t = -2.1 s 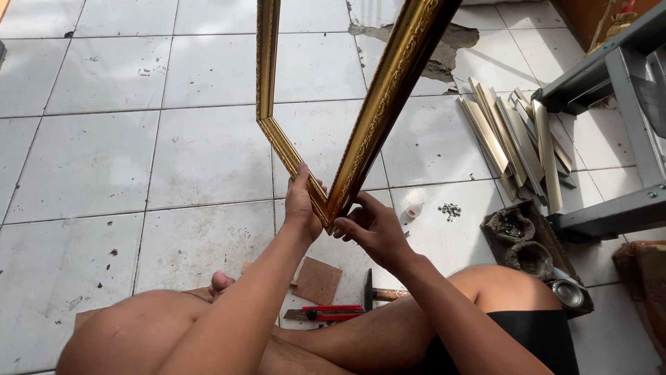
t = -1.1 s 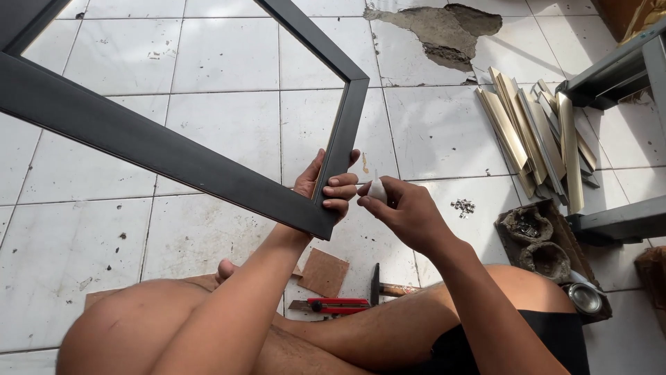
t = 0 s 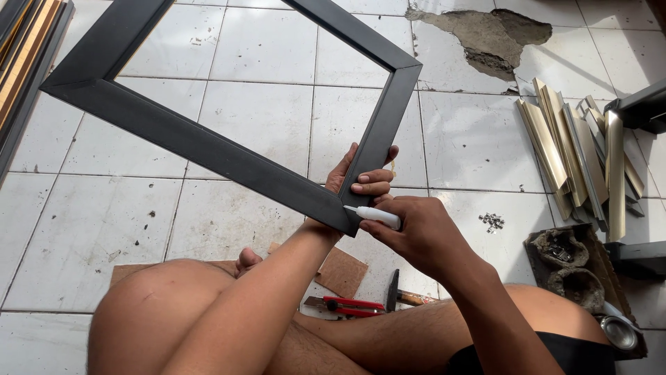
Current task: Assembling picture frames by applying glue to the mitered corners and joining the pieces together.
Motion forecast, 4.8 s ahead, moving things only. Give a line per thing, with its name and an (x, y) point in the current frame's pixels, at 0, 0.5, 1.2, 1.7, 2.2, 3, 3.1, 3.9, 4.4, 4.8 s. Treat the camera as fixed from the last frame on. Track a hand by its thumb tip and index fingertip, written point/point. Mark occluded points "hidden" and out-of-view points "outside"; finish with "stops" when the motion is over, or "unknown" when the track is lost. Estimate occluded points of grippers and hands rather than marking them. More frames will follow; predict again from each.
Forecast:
gold picture frame with dark gray back: (255, 89) (256, 89) (251, 90) (248, 90) (215, 61) (365, 79) (391, 80) (407, 80) (386, 78) (388, 77)
small white glue bottle: (379, 217) (379, 217) (379, 220) (381, 221) (453, 190) (447, 196) stops
left hand: (352, 141)/(394, 147) (351, 141)/(393, 146) (348, 140)/(389, 143) (348, 138)/(388, 139) (326, 136)/(353, 141) (335, 154)/(313, 169) (342, 155)/(309, 166) (358, 158)/(329, 150) (355, 159)/(323, 163) (362, 155)/(324, 158)
right hand: (364, 226)/(366, 219) (363, 226)/(369, 226) (367, 230)/(376, 234) (368, 231)/(379, 237) (447, 191)/(450, 180) (389, 177)/(399, 160) (394, 182)/(404, 162) (398, 188)/(406, 173) (395, 182)/(401, 165) (399, 184)/(401, 170)

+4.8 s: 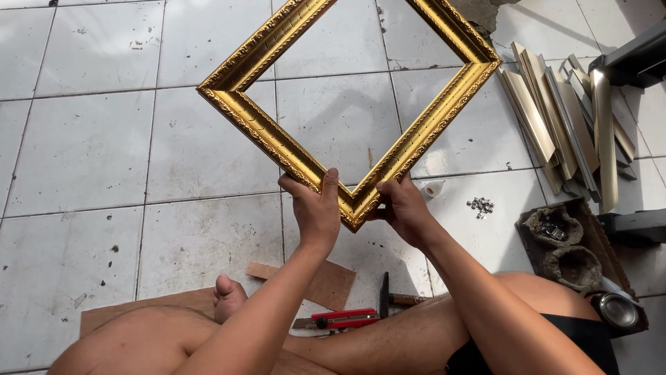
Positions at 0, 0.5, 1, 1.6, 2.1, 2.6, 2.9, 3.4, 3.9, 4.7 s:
gold picture frame with dark gray back: (352, 76) (353, 79) (354, 77) (356, 76) (366, 71) stops
left hand: (333, 168)/(295, 172) (335, 168)/(299, 172) (332, 167)/(302, 173) (336, 166)/(292, 174) (345, 172)/(304, 162) stops

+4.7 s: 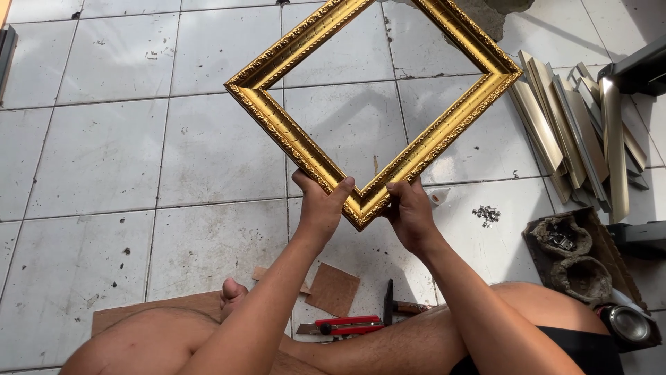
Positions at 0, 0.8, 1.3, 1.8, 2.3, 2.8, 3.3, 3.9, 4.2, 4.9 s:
gold picture frame with dark gray back: (373, 81) (367, 100) (370, 84) (368, 81) (371, 79) (382, 78) (431, 59) (290, 67) (273, 96) (288, 133)
small white glue bottle: (438, 197) (438, 197) (438, 197) (438, 197) (438, 197) (438, 197) (438, 197) (438, 197) (426, 200) (395, 207)
left hand: (353, 178)/(309, 168) (358, 195)/(338, 194) (365, 199)/(348, 209) (359, 201)/(346, 193) (361, 200)/(346, 192) (366, 194)/(320, 187) (437, 199)/(416, 160) (367, 176)/(346, 159) (319, 176)/(295, 160) (303, 190)/(288, 183)
right hand: (389, 188)/(395, 171) (389, 186)/(398, 174) (394, 186)/(402, 170) (392, 187)/(402, 165) (392, 187)/(402, 164) (398, 186)/(408, 164) (403, 176)/(420, 166) (352, 197)/(363, 168) (448, 194)/(469, 167) (387, 217)/(389, 209)

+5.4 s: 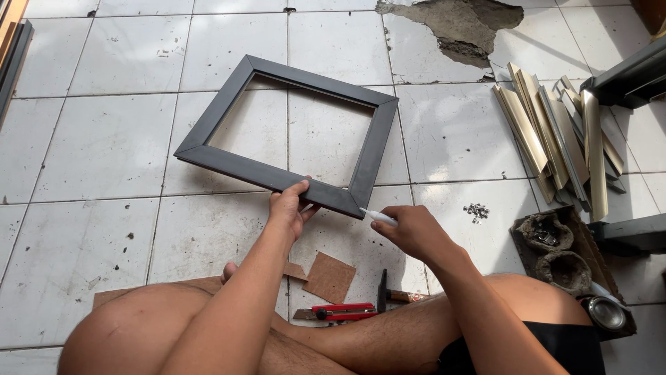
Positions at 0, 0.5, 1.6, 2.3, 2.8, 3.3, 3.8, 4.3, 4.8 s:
gold picture frame with dark gray back: (295, 130) (293, 129) (292, 129) (296, 130) (293, 134) (284, 165) (287, 166) (343, 160) (339, 168)
small white glue bottle: (382, 218) (381, 215) (382, 216) (446, 199) (440, 219) stops
left hand: (307, 183)/(289, 187) (306, 181)/(291, 185) (307, 180)/(291, 185) (310, 178)/(293, 185) (310, 180)/(281, 188) (296, 222)/(269, 219) (293, 219)/(269, 221) (286, 203)/(292, 201) (361, 239)/(341, 221)
right hand: (375, 225)/(380, 222) (373, 221)/(377, 218) (372, 223)/(381, 225) (436, 205)/(443, 195) (469, 205)/(486, 200) (364, 254)/(360, 251) (387, 224)/(363, 233) (431, 207)/(424, 207) (395, 220)/(378, 209)

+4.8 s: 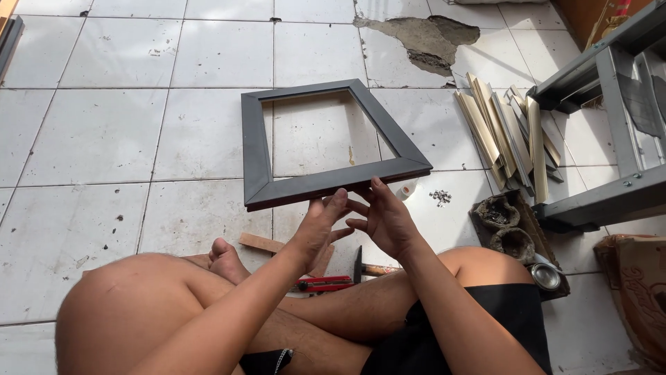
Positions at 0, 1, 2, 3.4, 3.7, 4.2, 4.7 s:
gold picture frame with dark gray back: (328, 135) (350, 147) (284, 136) (301, 132) (304, 120) (370, 71) (380, 67)
left hand: (346, 188)/(328, 185) (279, 170)/(251, 176) (247, 158)/(232, 171) (318, 190)/(283, 189) (319, 170)/(289, 169) (369, 170)/(369, 155) (318, 158)/(298, 140)
right hand: (374, 179)/(360, 175) (397, 175)/(394, 171) (378, 191)/(361, 197) (355, 197)/(349, 203) (351, 197)/(363, 193) (353, 179)/(359, 168) (365, 193)/(379, 150)

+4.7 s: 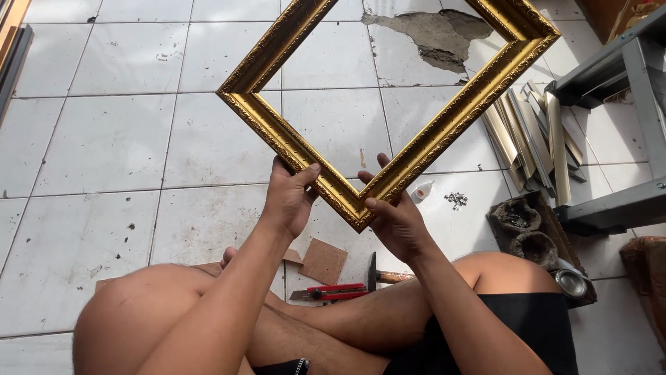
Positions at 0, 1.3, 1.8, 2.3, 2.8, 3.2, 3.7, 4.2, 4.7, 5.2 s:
gold picture frame with dark gray back: (380, 71) (464, 68) (398, 79) (401, 81) (395, 78) (399, 70) (421, 84) (494, 161) (489, 164) (471, 149)
left hand: (318, 169)/(297, 149) (374, 220)/(371, 188) (355, 182)/(332, 178) (353, 186)/(335, 183) (352, 187)/(337, 185) (350, 188)/(338, 187) (350, 189)/(334, 182) (355, 217)/(349, 198) (360, 216)/(349, 195) (361, 197)/(344, 191)
right hand: (368, 205)/(382, 157) (384, 182)/(406, 158) (382, 189)/(398, 162) (383, 193)/(393, 165) (379, 195)/(390, 165) (375, 193)/(386, 162) (372, 215)/(380, 178) (372, 217)/(366, 195) (388, 200)/(396, 190) (378, 242)/(366, 230)

